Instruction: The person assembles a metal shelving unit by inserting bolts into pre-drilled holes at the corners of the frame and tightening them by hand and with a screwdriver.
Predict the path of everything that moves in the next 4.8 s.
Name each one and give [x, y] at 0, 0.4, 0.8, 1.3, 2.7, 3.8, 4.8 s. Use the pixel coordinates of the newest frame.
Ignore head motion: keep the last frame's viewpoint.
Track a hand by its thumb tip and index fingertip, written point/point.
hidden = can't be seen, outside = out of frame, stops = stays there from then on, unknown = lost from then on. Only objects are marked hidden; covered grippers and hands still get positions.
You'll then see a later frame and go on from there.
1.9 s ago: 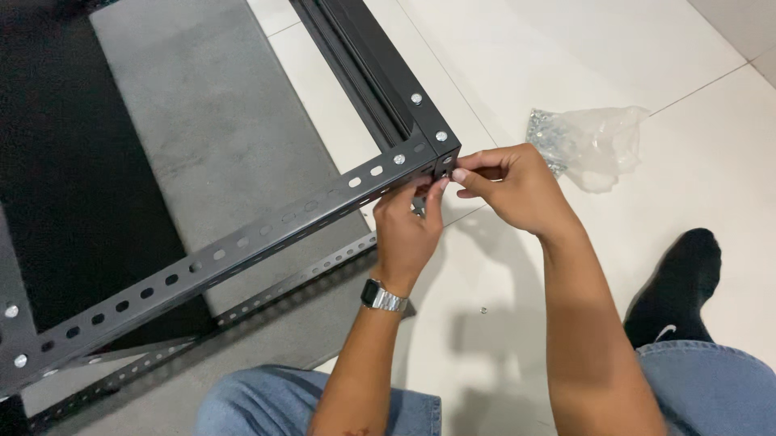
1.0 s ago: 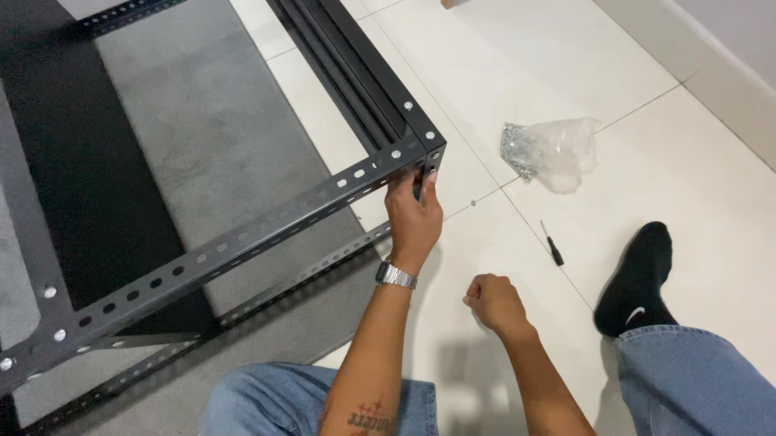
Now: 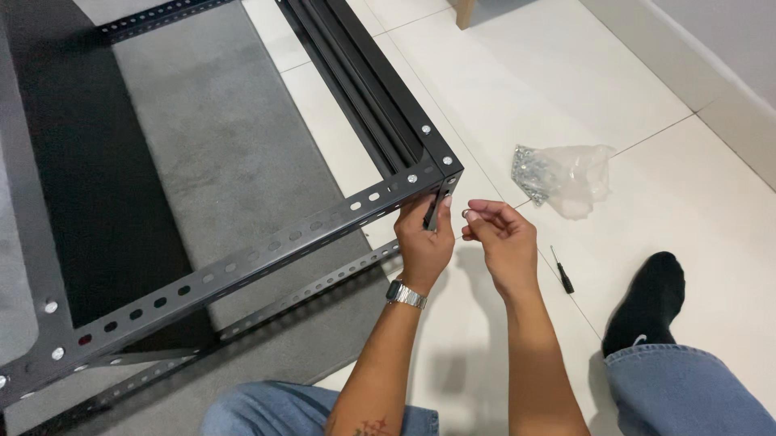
left hand: [448, 196]/[444, 191] [446, 199]/[439, 195] [447, 234]/[443, 215] [429, 205]/[422, 203] [429, 197]/[433, 198] [425, 211]/[427, 212] [427, 201]/[422, 204]
right hand: [469, 218]/[472, 205] [478, 214]/[481, 203] [456, 224]/[460, 208] [458, 207]/[463, 202] [449, 204]/[456, 195] [450, 209]/[458, 203] [446, 204]/[443, 188]

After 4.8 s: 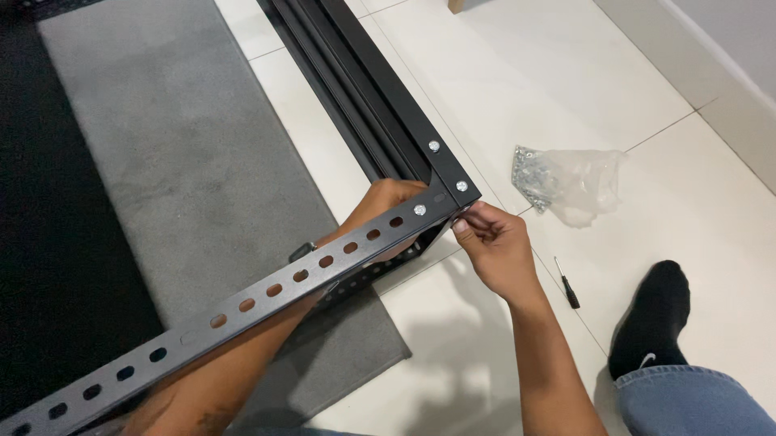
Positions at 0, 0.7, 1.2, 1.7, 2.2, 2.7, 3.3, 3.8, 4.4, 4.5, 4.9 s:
left hand: [433, 221]/[428, 223] [430, 219]/[439, 212] [432, 216]/[432, 217] [433, 211]/[426, 216] [443, 222]/[434, 224] [419, 210]/[421, 197] [440, 215]/[433, 214] [434, 214]/[429, 217] [437, 216]/[432, 215] [436, 219]/[431, 218] [438, 211]/[436, 217]

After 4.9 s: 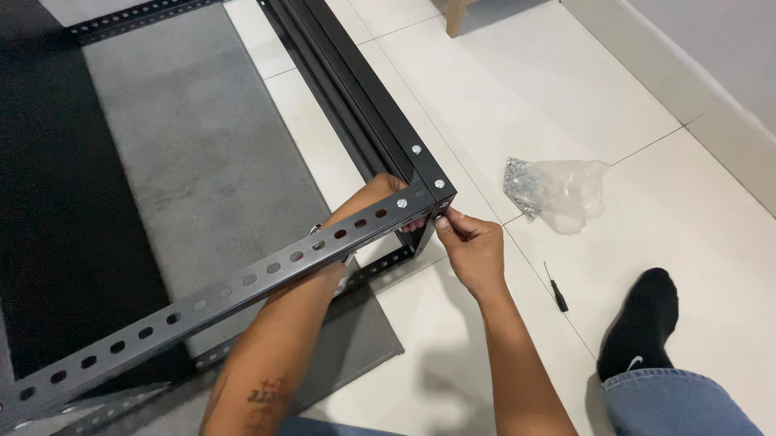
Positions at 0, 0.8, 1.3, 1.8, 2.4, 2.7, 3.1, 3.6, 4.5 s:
left hand: [425, 210]/[425, 216] [419, 219]/[423, 218] [422, 220]/[424, 215] [428, 222]/[420, 224] [408, 242]/[413, 231] [431, 218]/[431, 218] [433, 218]/[444, 205] [407, 212]/[409, 217] [430, 210]/[434, 211]
right hand: [430, 216]/[432, 199] [435, 219]/[438, 202] [436, 219]/[439, 202] [437, 223]/[440, 207] [447, 224]/[450, 210] [454, 215]/[453, 203] [463, 215]/[459, 212] [454, 206]/[448, 213] [459, 212]/[461, 203]

